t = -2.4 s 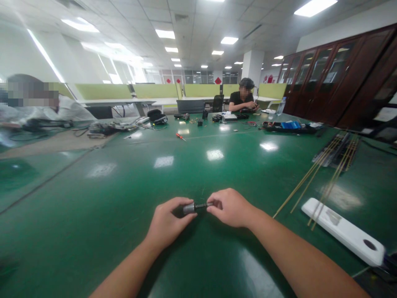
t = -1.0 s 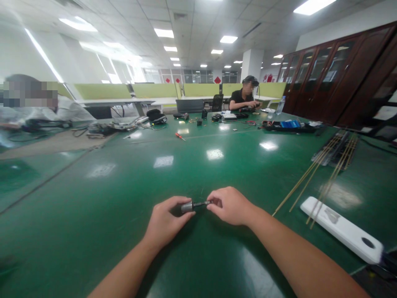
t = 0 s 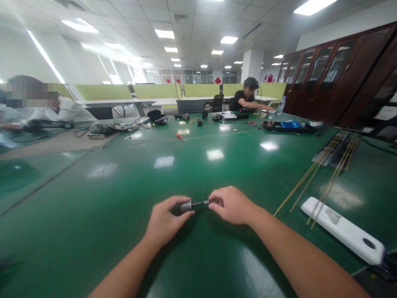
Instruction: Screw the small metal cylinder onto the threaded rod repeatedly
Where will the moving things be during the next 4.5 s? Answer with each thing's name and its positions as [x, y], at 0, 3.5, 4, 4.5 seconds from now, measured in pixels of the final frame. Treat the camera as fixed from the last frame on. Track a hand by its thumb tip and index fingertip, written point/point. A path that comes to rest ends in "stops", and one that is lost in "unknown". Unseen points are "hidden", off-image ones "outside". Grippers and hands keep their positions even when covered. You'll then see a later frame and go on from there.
right hand: [211, 206]/[209, 205] [202, 250]/[195, 238] [201, 251]/[194, 237] [202, 239]/[196, 228]

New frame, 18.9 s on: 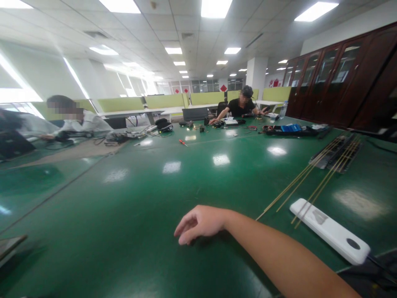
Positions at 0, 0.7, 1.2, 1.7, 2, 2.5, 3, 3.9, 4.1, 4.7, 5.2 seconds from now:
metal cylinder with threaded rod: hidden hidden [177, 195] [180, 206] stops
right hand: [180, 249]/[175, 240] [181, 249]/[174, 237] [190, 213]/[187, 194] [191, 211]/[187, 201] [190, 209]/[187, 204] [189, 211]/[187, 208] stops

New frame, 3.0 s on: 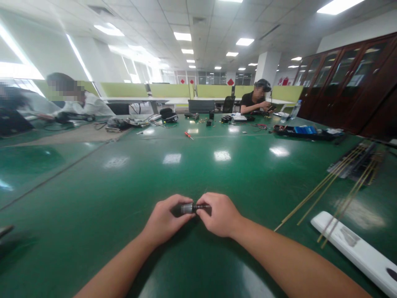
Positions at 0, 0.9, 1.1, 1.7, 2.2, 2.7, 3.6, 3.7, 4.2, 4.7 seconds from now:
left hand: [192, 212]/[192, 203] [191, 213]/[191, 203] [191, 213]/[191, 203] [190, 213]/[191, 204] [190, 212]/[190, 203] [189, 211]/[189, 203] [186, 211]/[186, 202] stops

